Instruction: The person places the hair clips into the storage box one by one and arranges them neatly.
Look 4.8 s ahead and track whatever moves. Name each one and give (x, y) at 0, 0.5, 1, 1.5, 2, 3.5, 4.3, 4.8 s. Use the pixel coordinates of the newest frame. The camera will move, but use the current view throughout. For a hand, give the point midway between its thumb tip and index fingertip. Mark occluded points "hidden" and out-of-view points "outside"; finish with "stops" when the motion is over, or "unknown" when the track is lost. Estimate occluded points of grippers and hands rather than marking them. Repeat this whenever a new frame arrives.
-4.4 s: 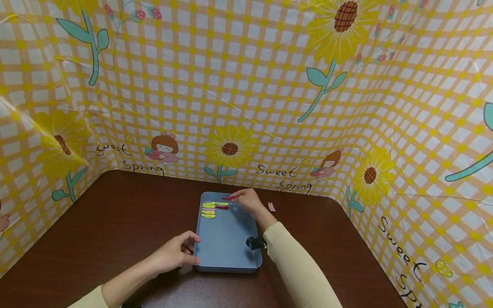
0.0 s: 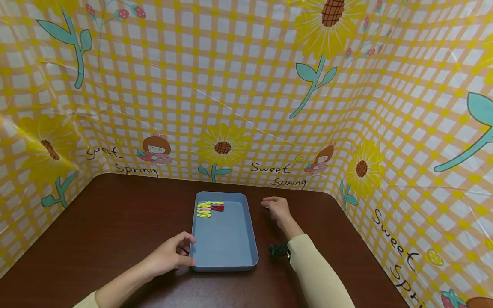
pink hair clip: (268, 203) (268, 203) (267, 202) (266, 202) (266, 203) (263, 200) (248, 195) (236, 197)
right hand: (275, 200) (280, 204) (280, 206) (281, 206) (282, 205) (280, 201) (264, 196) (253, 197)

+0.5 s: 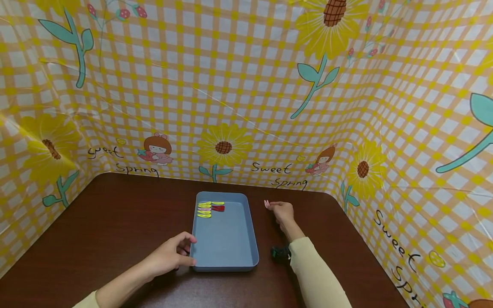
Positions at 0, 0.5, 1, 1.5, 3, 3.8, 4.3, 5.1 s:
pink hair clip: (268, 204) (268, 203) (267, 202) (266, 203) (264, 200) (249, 195) (236, 197) (224, 202)
right hand: (281, 204) (281, 206) (282, 207) (282, 206) (281, 202) (265, 196) (254, 197) (241, 201)

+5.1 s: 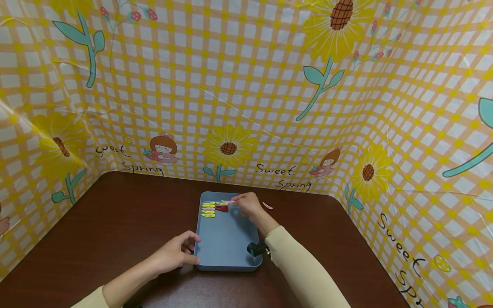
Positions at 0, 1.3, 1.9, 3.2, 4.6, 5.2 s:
pink hair clip: (228, 202) (222, 212) stops
right hand: (245, 202) (239, 212) (239, 212) (248, 199) (277, 194) (283, 198)

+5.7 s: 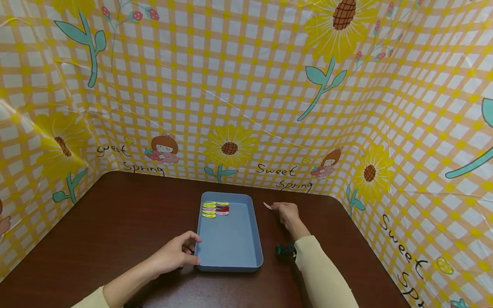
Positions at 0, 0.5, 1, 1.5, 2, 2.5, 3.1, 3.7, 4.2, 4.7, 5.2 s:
pink hair clip: (268, 206) (269, 205) (268, 206) (268, 206) (266, 207) (262, 201) (253, 198) (241, 197) (232, 201) (226, 204) (222, 207)
right hand: (285, 204) (285, 207) (284, 208) (284, 209) (284, 208) (279, 203) (270, 199) (259, 198) (250, 201) (244, 204) (240, 209)

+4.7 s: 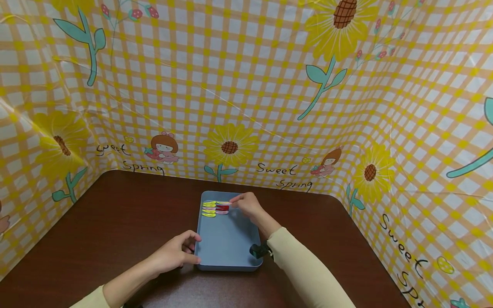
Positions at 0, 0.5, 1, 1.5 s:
pink hair clip: (226, 204) (222, 207) (223, 212) (222, 214)

